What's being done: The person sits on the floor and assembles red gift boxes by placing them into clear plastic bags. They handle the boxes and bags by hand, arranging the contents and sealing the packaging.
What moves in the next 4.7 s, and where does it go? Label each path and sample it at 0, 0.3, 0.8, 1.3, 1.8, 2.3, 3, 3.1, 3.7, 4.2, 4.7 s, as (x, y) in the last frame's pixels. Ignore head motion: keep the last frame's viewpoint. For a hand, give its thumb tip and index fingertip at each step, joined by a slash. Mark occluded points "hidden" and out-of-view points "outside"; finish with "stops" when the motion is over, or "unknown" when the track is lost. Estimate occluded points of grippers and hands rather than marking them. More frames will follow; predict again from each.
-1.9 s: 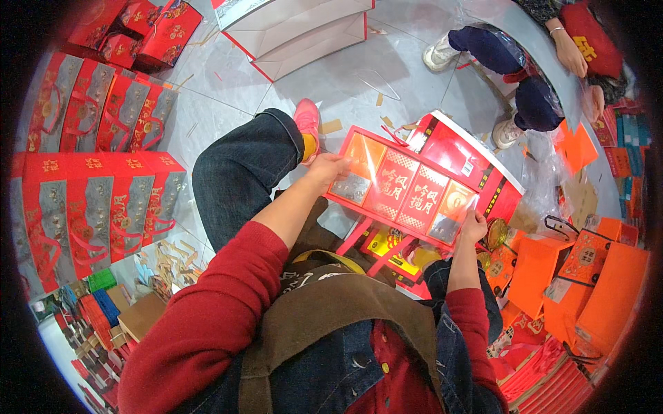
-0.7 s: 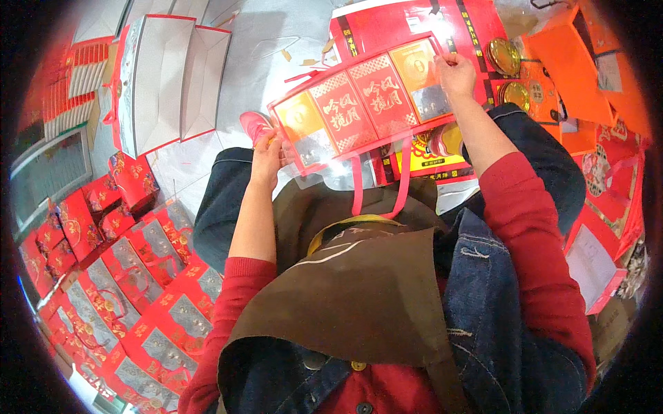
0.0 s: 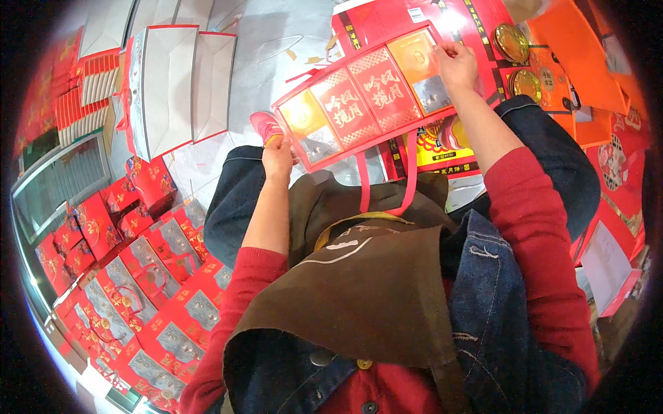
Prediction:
left hand: (288, 137)/(291, 138) (294, 137)/(295, 141) (301, 136)/(294, 142) (305, 134)/(283, 114) (323, 149)/(305, 106) (349, 164)/(341, 121) (351, 162)/(341, 121) (352, 159)/(341, 121) (361, 147)/(355, 125) (351, 144)/(352, 127) (349, 144)/(349, 126)
right hand: (436, 47)/(441, 48) (441, 49)/(445, 48) (437, 49)/(442, 51) (434, 56)/(430, 38) (431, 78)/(423, 42) (427, 133)/(403, 93) (373, 156)/(353, 123) (374, 148)/(356, 120) (372, 142)/(361, 122) (395, 135)/(383, 114) (441, 120)/(427, 89)

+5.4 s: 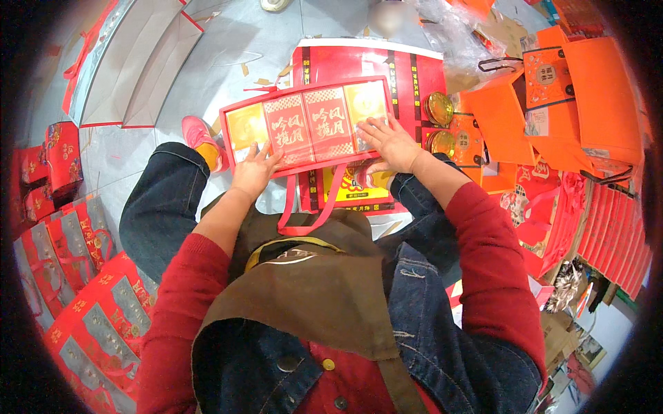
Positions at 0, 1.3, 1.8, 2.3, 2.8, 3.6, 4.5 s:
left hand: (276, 167)/(280, 151) (272, 167)/(279, 149) (283, 173)/(280, 150) (270, 186)/(271, 148) (257, 186)/(260, 151) (255, 180)/(257, 164) (257, 176)/(262, 160)
right hand: (370, 168)/(362, 130) (371, 148)/(369, 130) (385, 150)/(379, 132) (343, 169)/(335, 145) (299, 167)/(292, 146) (302, 164)/(294, 145) (293, 169)/(288, 145)

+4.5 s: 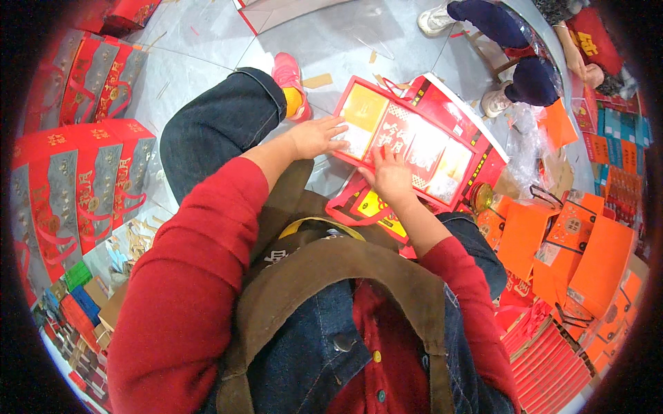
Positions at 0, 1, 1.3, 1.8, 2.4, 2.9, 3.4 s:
left hand: (331, 152)/(346, 142) (340, 150)/(353, 143) (328, 150)/(337, 139) (327, 140)/(312, 110) (334, 146)/(322, 139) stops
right hand: (366, 169)/(376, 147) (355, 159)/(368, 140) (355, 161)/(369, 142) (352, 161)/(366, 141) (356, 160)/(370, 143) stops

